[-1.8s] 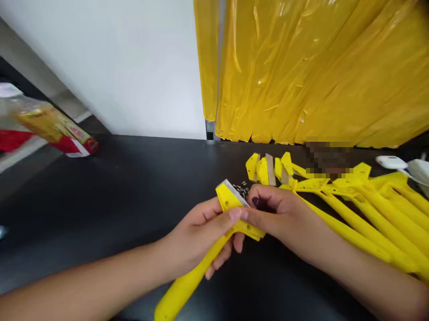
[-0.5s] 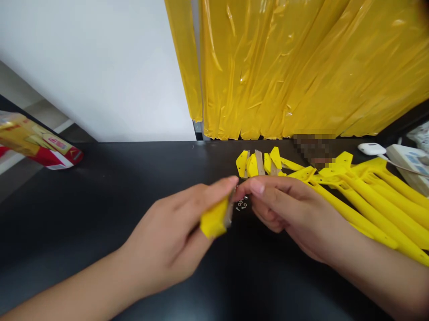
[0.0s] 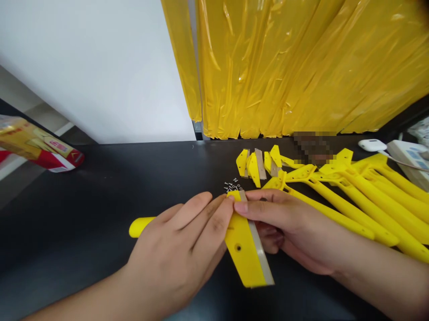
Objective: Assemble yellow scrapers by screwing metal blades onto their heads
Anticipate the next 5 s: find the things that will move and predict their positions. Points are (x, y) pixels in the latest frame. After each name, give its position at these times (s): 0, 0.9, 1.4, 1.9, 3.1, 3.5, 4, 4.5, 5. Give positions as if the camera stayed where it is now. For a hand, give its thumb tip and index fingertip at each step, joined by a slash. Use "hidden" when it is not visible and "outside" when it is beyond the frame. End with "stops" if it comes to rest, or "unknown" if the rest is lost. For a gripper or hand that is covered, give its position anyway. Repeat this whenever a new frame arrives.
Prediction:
yellow scraper with metal blade: (231, 236) (213, 240) (209, 226) (210, 236) (210, 239) (209, 238) (210, 241) stops
small screwdriver with dark red handle: hidden hidden (264, 206) (283, 205) hidden (266, 202) (265, 202) (263, 204) (259, 203)
left hand: (216, 237)/(244, 200) (233, 207)/(239, 231) (225, 197)/(228, 216) (230, 206)/(234, 231) (230, 210)/(233, 231) (232, 208)/(231, 229) (231, 208)/(229, 230) (235, 212)/(237, 229) (235, 213)/(235, 226)
right hand: (231, 209)/(252, 221) (249, 178)/(245, 189) (256, 199)/(250, 200) (254, 205)/(250, 211) (250, 211)/(247, 216) (249, 214)/(255, 219) (246, 213)/(255, 223) (240, 214)/(253, 224) (241, 214)/(252, 226)

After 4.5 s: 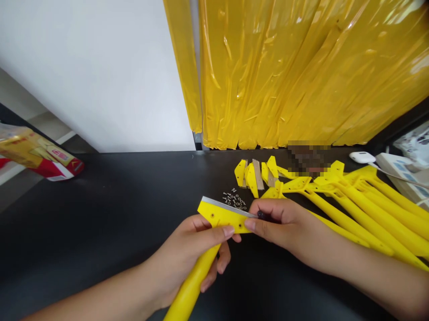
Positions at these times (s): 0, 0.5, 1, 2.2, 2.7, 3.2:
yellow scraper with metal blade: (208, 255) (208, 256) (209, 255) (202, 243) (201, 242) (204, 245)
small screwdriver with dark red handle: (261, 215) (258, 214) (255, 214) (257, 231) (264, 230) (270, 226)
left hand: (234, 224)/(236, 240) (235, 224)/(235, 238) (235, 220)/(238, 242) (222, 207)/(215, 239) (221, 207)/(216, 237) (226, 210)/(220, 238)
right hand: (240, 225)/(252, 236) (241, 225)/(252, 238) (239, 225)/(251, 235) (248, 225)/(245, 230) (249, 227)/(239, 230) (253, 224)/(244, 226)

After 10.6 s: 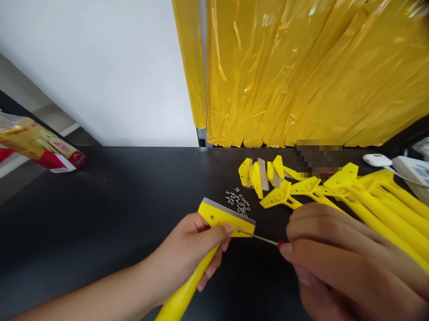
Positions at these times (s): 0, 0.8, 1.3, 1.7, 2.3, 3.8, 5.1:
yellow scraper with metal blade: (207, 256) (213, 221) (227, 240) (230, 246) (234, 251) (214, 261) (202, 247)
small screwdriver with dark red handle: hidden hidden (264, 230) (260, 236) hidden (264, 219) (291, 202)
left hand: (233, 224)/(224, 250) (226, 227)/(223, 239) (213, 239)/(228, 227) (215, 241)/(226, 236) (217, 244)/(230, 237) (241, 230)/(239, 250) (224, 211)/(225, 245)

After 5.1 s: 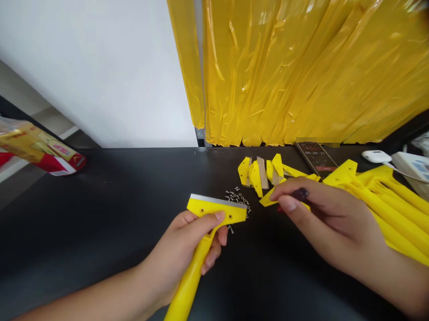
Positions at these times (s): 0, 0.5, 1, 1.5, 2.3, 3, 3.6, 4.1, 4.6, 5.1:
small screwdriver with dark red handle: (290, 200) (271, 239) (263, 240) (265, 241) (285, 238) (281, 209) (284, 212) (283, 214) (286, 213) (287, 212)
small silver screw: (232, 230) (232, 230) (232, 230) (232, 230) (239, 227) (240, 224) (240, 226) (237, 226) (237, 225) (234, 218)
left hand: (224, 210)/(225, 244) (223, 209)/(224, 244) (224, 208)/(225, 244) (225, 209)/(224, 245) (226, 211)/(224, 248) (228, 208)/(235, 219) (228, 207)/(238, 215) (229, 206)/(239, 212) (230, 207)/(237, 212) (229, 209)/(229, 238)
right hand: (278, 202)/(272, 203) (262, 245)/(260, 247) (259, 247)/(254, 248) (265, 248)/(257, 249) (281, 244)/(273, 249) (281, 203)/(279, 208) (286, 207)/(281, 210) (283, 209)/(280, 213) (289, 211)/(284, 211) (296, 214)/(289, 208)

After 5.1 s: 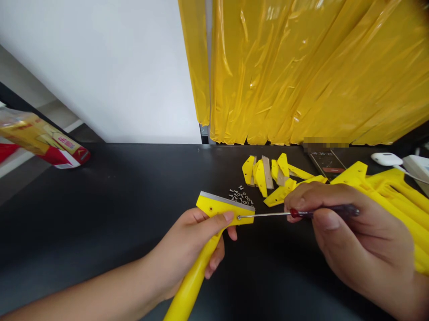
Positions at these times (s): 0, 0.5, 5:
yellow scraper with metal blade: (208, 248) (209, 249) (204, 225)
small silver screw: (239, 218) (239, 217) (228, 195)
left hand: (234, 208)/(234, 237) (234, 208)/(235, 239) (214, 191)/(222, 201)
right hand: (306, 216)/(299, 210) (306, 222)/(301, 218) (273, 223)/(250, 218)

